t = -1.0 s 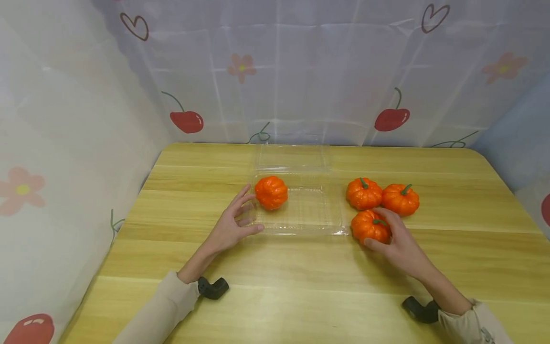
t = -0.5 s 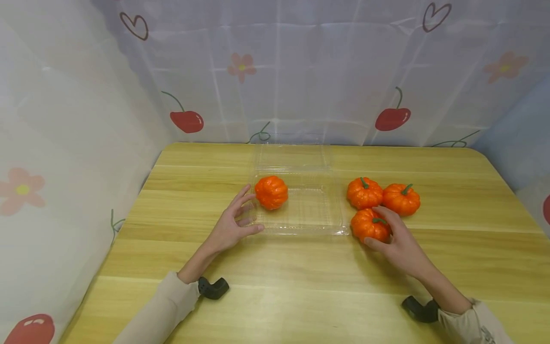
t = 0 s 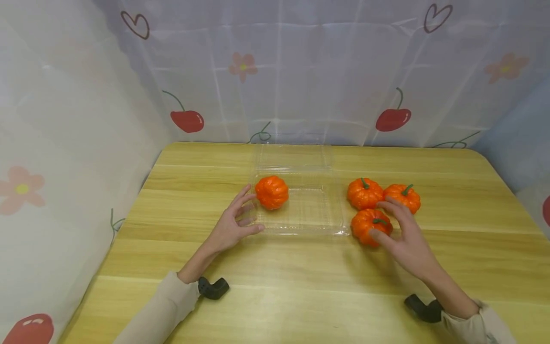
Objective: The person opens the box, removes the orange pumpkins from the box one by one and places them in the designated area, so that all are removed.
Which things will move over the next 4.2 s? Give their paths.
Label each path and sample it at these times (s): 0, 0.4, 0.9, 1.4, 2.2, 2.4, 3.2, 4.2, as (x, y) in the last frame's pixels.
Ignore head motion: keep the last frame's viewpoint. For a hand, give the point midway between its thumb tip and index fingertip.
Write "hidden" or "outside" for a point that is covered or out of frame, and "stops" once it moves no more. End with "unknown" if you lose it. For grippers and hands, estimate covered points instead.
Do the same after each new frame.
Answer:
small orange pumpkin: (272, 193) (272, 193) (272, 193) (272, 193) (271, 193) (271, 193) (272, 186) (284, 195)
right hand: (374, 217) (342, 213) (301, 201) (279, 185) (274, 185) (275, 185) (274, 185) (286, 192)

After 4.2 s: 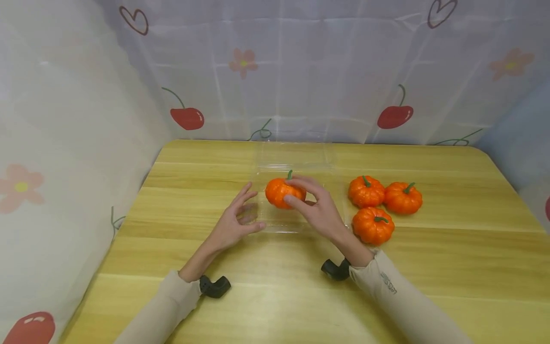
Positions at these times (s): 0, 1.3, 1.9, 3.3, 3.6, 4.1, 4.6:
small orange pumpkin: (285, 193) (320, 207) (332, 210) (418, 212) (420, 220) (417, 224) (415, 229)
right hand: (287, 191) (324, 206) (337, 209) (422, 212) (424, 218) (427, 222) (422, 227)

